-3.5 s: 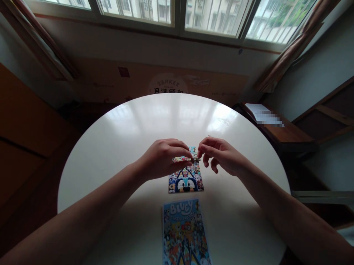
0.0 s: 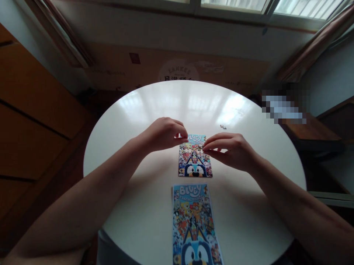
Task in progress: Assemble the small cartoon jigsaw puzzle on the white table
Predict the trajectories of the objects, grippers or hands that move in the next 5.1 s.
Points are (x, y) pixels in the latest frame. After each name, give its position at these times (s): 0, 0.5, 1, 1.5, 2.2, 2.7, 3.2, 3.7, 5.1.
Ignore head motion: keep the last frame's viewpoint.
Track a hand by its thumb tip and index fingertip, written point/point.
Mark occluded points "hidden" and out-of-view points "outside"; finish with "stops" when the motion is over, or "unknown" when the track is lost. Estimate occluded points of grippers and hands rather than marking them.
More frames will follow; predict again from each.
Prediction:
small jigsaw piece: (201, 149) (201, 147) (201, 147) (193, 151) (196, 143) (192, 144) (191, 145) (187, 150) (188, 149)
left hand: (188, 140)/(185, 142) (189, 141)/(188, 143) (189, 140)/(189, 142) (182, 146)/(185, 145) (194, 146)/(197, 141) (196, 145)/(190, 141) (186, 142)/(186, 137) (181, 148)/(186, 148) (186, 147)/(184, 147)
right hand: (207, 153)/(204, 154) (205, 153)/(201, 144) (204, 149)/(202, 147) (198, 153)/(195, 154) (198, 145)/(199, 143) (196, 148)/(193, 145) (194, 148)/(192, 149) (191, 151)/(189, 153) (200, 153)/(188, 153)

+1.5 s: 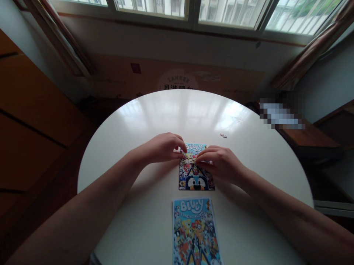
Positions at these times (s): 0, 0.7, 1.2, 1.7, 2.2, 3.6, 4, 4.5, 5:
small jigsaw piece: (195, 161) (198, 154) (194, 155) (192, 156) (188, 161) (190, 159) hidden hidden hidden
left hand: (183, 156)/(186, 155) (196, 157)/(199, 151) (197, 156)/(191, 151) (187, 152)/(187, 147) (182, 158)/(187, 158) (187, 158)/(185, 157) (187, 156)/(186, 156) stops
right hand: (199, 163)/(197, 164) (200, 156)/(201, 154) (198, 159)/(195, 156) (196, 158)/(193, 159) (193, 162)/(190, 164) (202, 163)/(189, 163) (227, 136)/(217, 133) (223, 136)/(221, 134) (223, 139)/(222, 139)

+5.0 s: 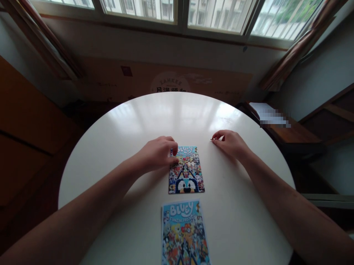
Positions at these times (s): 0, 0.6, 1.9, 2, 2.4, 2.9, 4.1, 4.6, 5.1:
small jigsaw piece: (212, 140) (193, 151) (193, 159) (192, 161) (190, 163) (189, 164) hidden hidden hidden
left hand: (178, 160)/(175, 157) (188, 155)/(186, 154) (179, 160)/(187, 165) (178, 161)/(186, 166) (177, 161)/(187, 167) (179, 161)/(191, 165) (177, 160)/(189, 164) (182, 162)/(192, 165) (175, 152)/(186, 158)
right hand: (214, 140)/(213, 140) (197, 154)/(196, 152) (198, 162)/(194, 164) (196, 163)/(192, 165) (195, 165)/(191, 168) (197, 166)/(190, 166) (203, 161)/(196, 164) (201, 165)/(196, 168) (202, 163)/(195, 164)

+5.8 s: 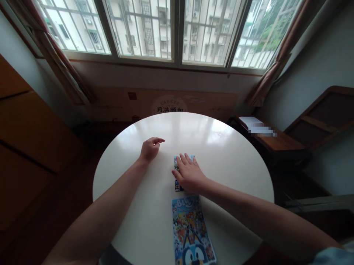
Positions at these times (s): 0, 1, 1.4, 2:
small cartoon jigsaw puzzle: (186, 173) (226, 140) (224, 135) (230, 130)
right hand: (171, 172)/(176, 158) (223, 136)/(223, 131) (219, 137)/(220, 132) (193, 190)/(186, 175)

